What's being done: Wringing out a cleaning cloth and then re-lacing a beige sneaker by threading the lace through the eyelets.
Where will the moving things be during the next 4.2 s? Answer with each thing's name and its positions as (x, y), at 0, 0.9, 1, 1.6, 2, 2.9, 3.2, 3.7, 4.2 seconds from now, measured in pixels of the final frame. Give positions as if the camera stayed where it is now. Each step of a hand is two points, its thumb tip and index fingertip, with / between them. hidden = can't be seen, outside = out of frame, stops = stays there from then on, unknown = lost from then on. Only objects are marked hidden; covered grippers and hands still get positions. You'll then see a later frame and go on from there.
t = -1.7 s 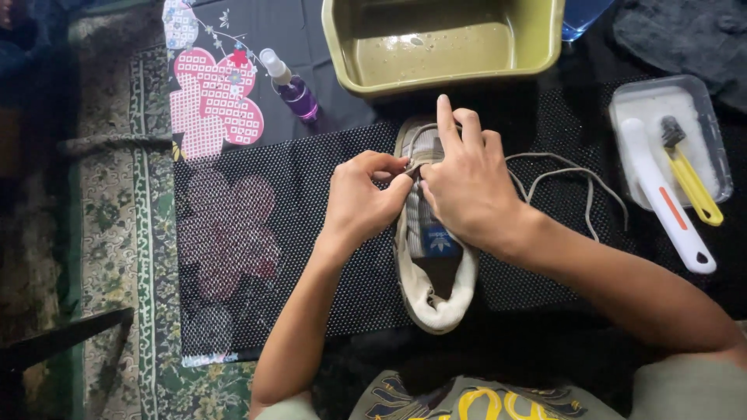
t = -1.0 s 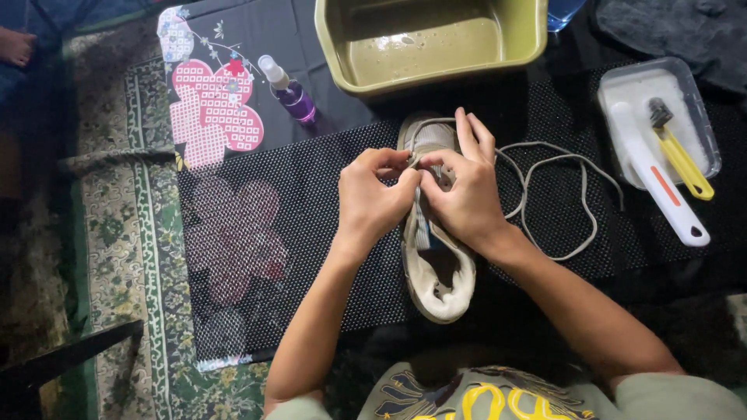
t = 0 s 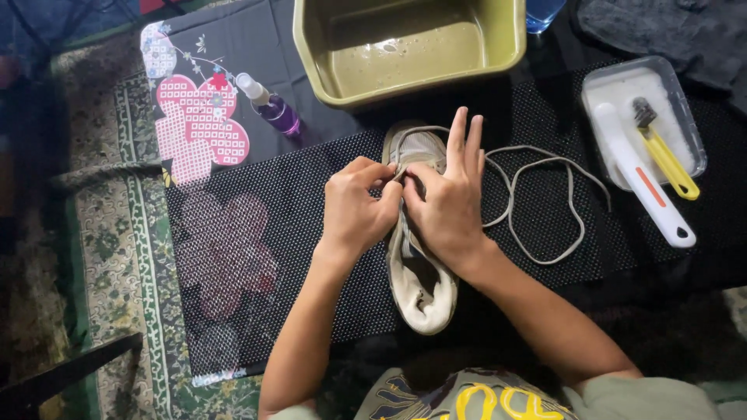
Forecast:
left hand: (391, 182)/(397, 172) (393, 181)/(398, 172) (392, 183)/(398, 174) (394, 185)/(395, 168) (391, 182)/(400, 175) (396, 189)/(394, 169) (411, 187)/(394, 167) stops
right hand: (407, 182)/(410, 175) (406, 179)/(414, 176) (406, 178)/(415, 177) (411, 165)/(419, 171) (409, 174)/(415, 175) (419, 191)/(431, 188) (416, 189)/(423, 176) (416, 205)/(421, 196) (451, 260)/(458, 259)

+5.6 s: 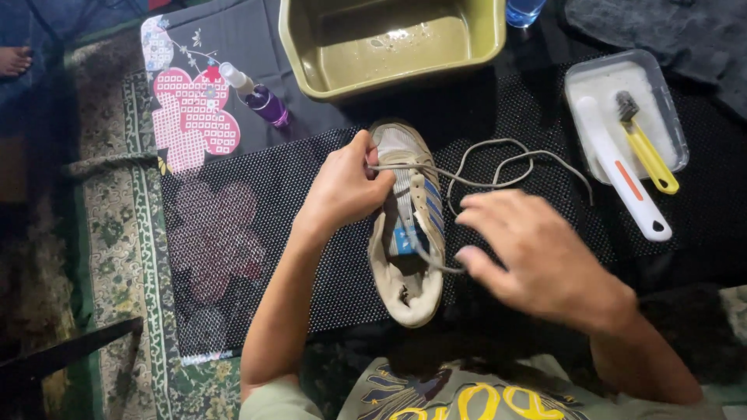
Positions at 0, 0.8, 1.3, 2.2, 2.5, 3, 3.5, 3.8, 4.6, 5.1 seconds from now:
grey-beige shoelace: (490, 184) (490, 208) (470, 212) (471, 155) (447, 160) (417, 109) (488, 118) (463, 154) (424, 104) (423, 101)
left hand: (385, 174)/(367, 170) (388, 172)/(381, 156) (388, 167)/(382, 162) (402, 143)/(394, 127) (404, 144)/(399, 112) (309, 106)/(293, 90) (349, 98)/(348, 90) (402, 116)/(418, 93) (396, 178)/(395, 150) (407, 179)/(398, 177)
right hand: (460, 256)/(459, 218) (449, 297)/(468, 312) outside (524, 159)/(516, 128) (487, 156)/(495, 156) (686, 81)/(660, 63) (724, 45)/(714, 50) (584, 76)/(568, 57) (431, 143)/(421, 146) (425, 148)/(428, 152)

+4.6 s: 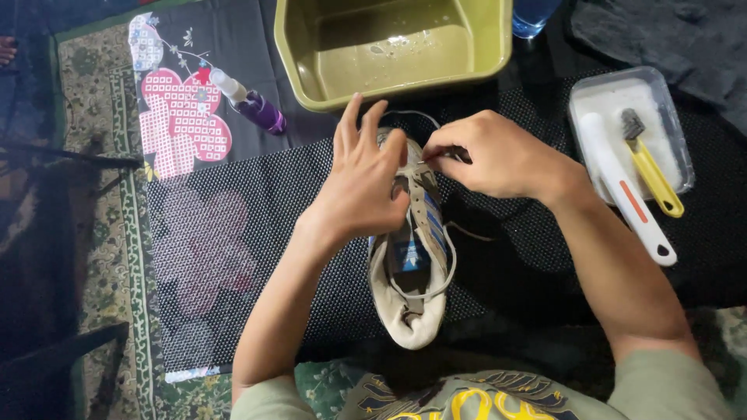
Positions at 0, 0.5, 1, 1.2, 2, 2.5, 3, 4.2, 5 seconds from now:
left hand: (398, 196)/(398, 167) (408, 195)/(399, 192) (407, 189)/(403, 187) (411, 189)/(404, 187) (411, 190)/(407, 186) (412, 189)/(408, 186) (411, 190)/(408, 184) (415, 190)/(409, 183) (409, 191)/(413, 182)
right hand: (436, 160)/(425, 162) (429, 165)/(431, 168) (431, 163)/(439, 167) (426, 163)/(438, 167) (431, 162)/(441, 168) (437, 167)/(437, 168) (441, 165)/(439, 169) (433, 165)/(443, 164) (410, 193)/(445, 172)

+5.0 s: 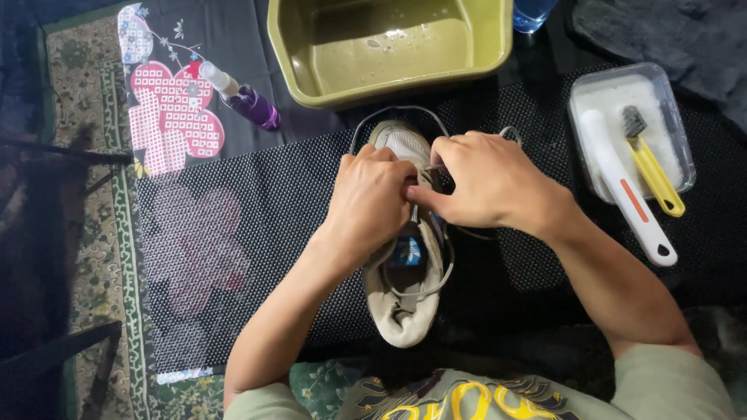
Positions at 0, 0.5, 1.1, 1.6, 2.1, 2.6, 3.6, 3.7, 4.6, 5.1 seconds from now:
beige sneaker with blue stripes: (406, 236) (410, 233) (423, 240) (417, 244) (426, 246) (433, 248) (425, 250) (425, 248) (431, 268) (402, 274)
grey-beige shoelace: (434, 115) (434, 115) (438, 118) (438, 119) (439, 118) (440, 117) (439, 119) (438, 118) (438, 127) (412, 213)
left hand: (407, 192)/(411, 183) (408, 196)/(409, 183) (418, 188)/(413, 182) (417, 193)/(410, 184) (413, 195)/(401, 187) (410, 189)/(404, 184) (409, 204)/(402, 179) (409, 204)/(402, 178) (406, 231)/(395, 220) (395, 388)/(383, 392)
right hand: (408, 194)/(444, 172) (395, 206)/(436, 169) (439, 179)/(438, 178) (430, 179)/(429, 173) (420, 180)/(424, 173) (430, 181)/(434, 171) (433, 180)/(441, 179) (433, 179)/(446, 180) (430, 184)/(450, 199) (420, 185)/(442, 200)

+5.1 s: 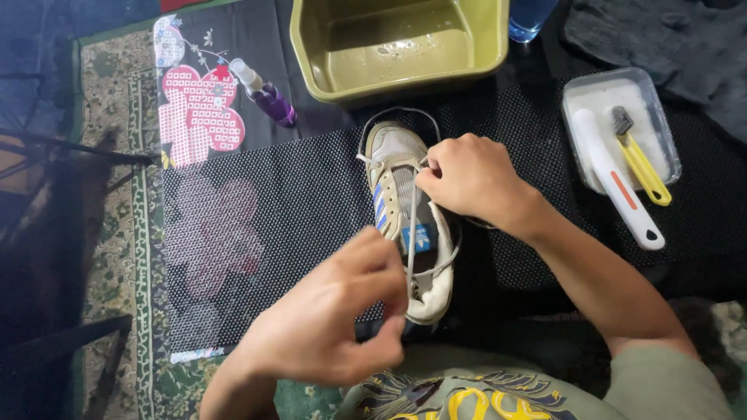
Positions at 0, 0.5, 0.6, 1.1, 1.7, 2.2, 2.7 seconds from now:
grey-beige shoelace: (418, 169) (414, 169) (415, 168) (413, 168) (415, 196) (423, 225) (424, 241)
left hand: (401, 322)/(390, 323) (420, 319)/(409, 316) (419, 320)/(411, 318) (417, 322)/(414, 321) (431, 294)/(425, 297) outside outside
right hand: (424, 170)/(444, 185) (415, 122)/(435, 115) (419, 124)/(432, 120) (417, 108)/(424, 108) (397, 169)/(392, 144) (398, 168)/(396, 144) (397, 179)/(404, 122)

